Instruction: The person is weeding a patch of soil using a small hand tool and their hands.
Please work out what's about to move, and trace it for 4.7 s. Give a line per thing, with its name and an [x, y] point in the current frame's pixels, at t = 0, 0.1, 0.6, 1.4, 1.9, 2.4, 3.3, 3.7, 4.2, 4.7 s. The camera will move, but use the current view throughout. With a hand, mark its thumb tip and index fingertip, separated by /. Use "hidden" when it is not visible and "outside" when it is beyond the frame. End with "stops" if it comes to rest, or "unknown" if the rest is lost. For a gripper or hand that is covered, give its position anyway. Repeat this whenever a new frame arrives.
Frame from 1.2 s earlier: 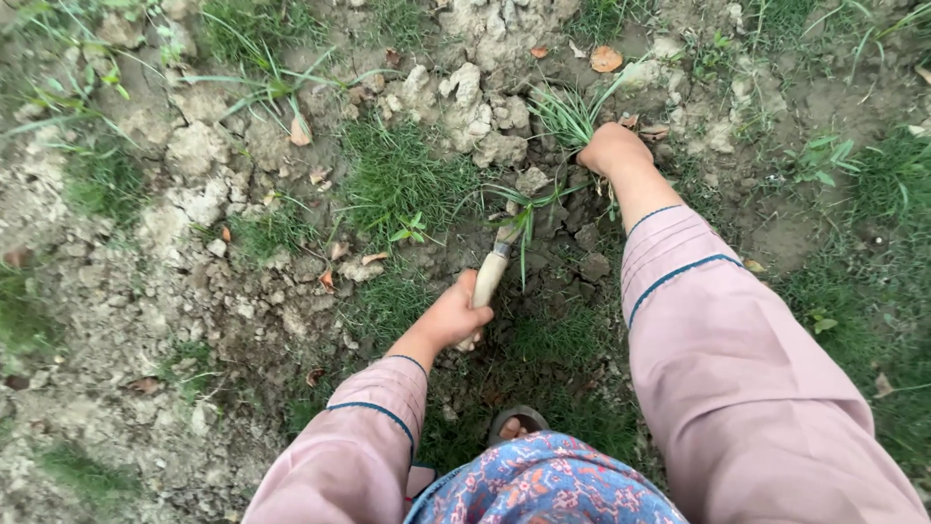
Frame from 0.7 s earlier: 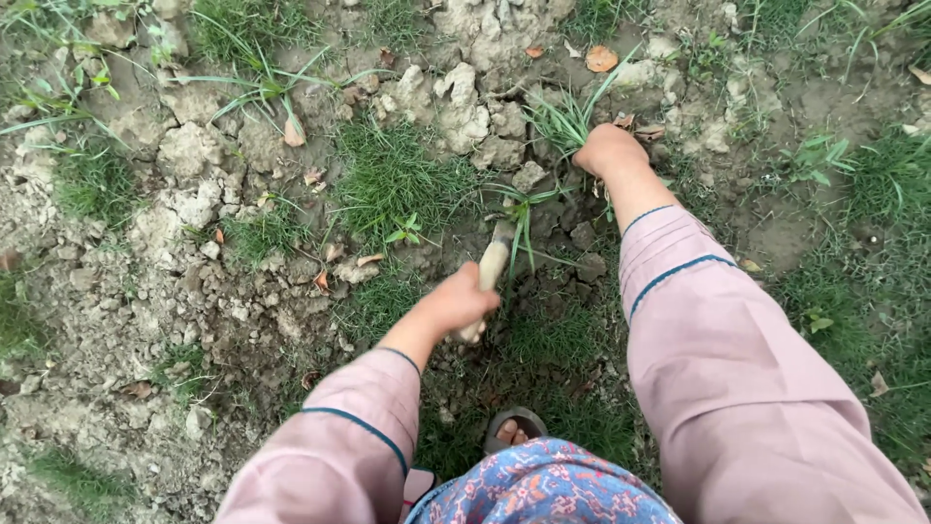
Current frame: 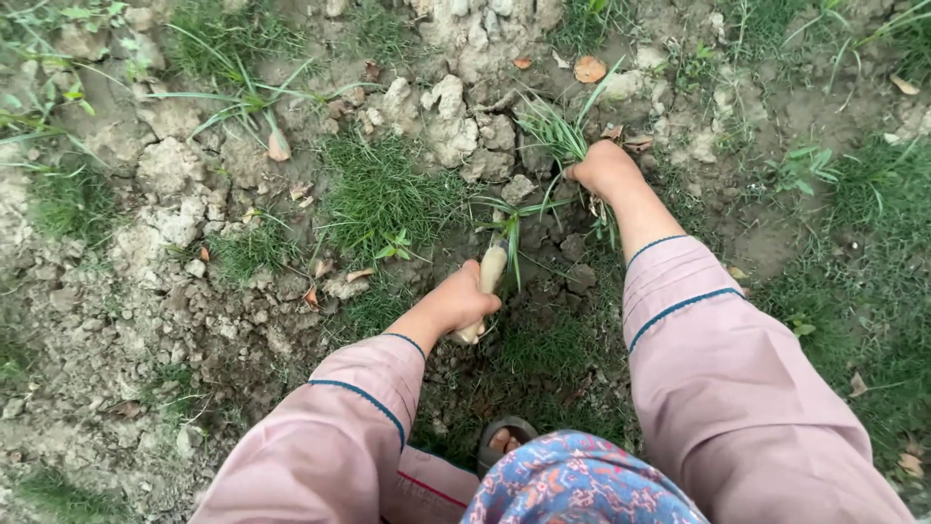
small hand weeding tool with wooden handle: [493, 263] [491, 265] [487, 264] [491, 263] [489, 283] [482, 316] [488, 321] [480, 324] [485, 321] [499, 304]
bunch of grassy weeds: [563, 137] [567, 137] [625, 128] [659, 220] [688, 287] [552, 226] [540, 217] [549, 214] stops
long-leaved weed plant: [514, 220] [514, 220] [514, 220] [514, 220] [514, 220] [534, 250] [524, 241] [533, 239] stops
left hand: [496, 303]/[482, 284] [490, 305]/[479, 285] [485, 304]/[478, 283] [492, 291]/[482, 278] [486, 309]/[480, 289] [474, 364]/[468, 309] [481, 371]/[476, 316] [466, 374]/[467, 320] [454, 374]/[460, 306] [473, 355]/[478, 290]
right hand: [568, 176]/[591, 172] [571, 175]/[595, 173] [604, 159]/[607, 168] [631, 243]/[626, 244] [676, 325]/[685, 327] [560, 256]/[571, 238] [550, 247]/[564, 232] [554, 243]/[568, 229] [559, 246]/[570, 231] [563, 244]/[573, 233]

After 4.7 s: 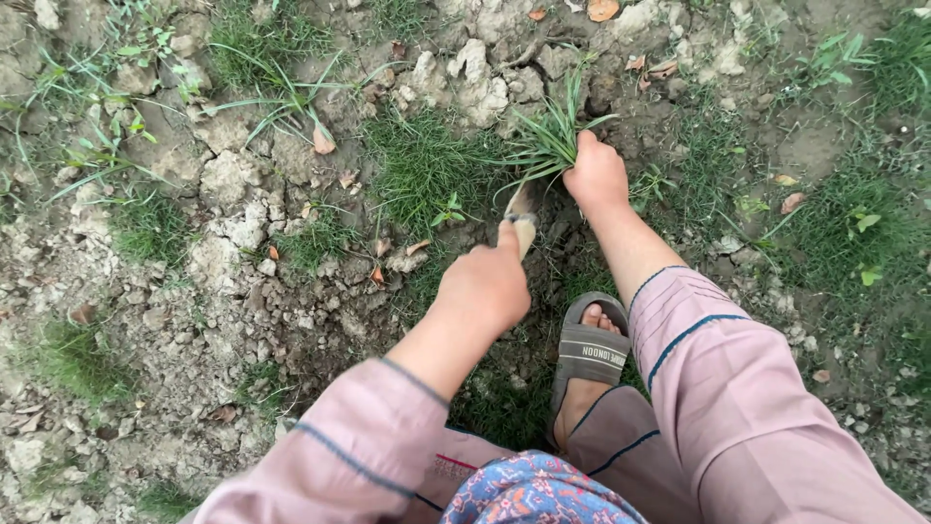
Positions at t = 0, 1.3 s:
small hand weeding tool with wooden handle: [519, 227] [481, 254]
bunch of grassy weeds: [557, 140] [563, 111]
left hand: [504, 281]/[495, 219] [461, 310]/[454, 253]
right hand: [575, 166]/[583, 152] [558, 141]/[569, 141]

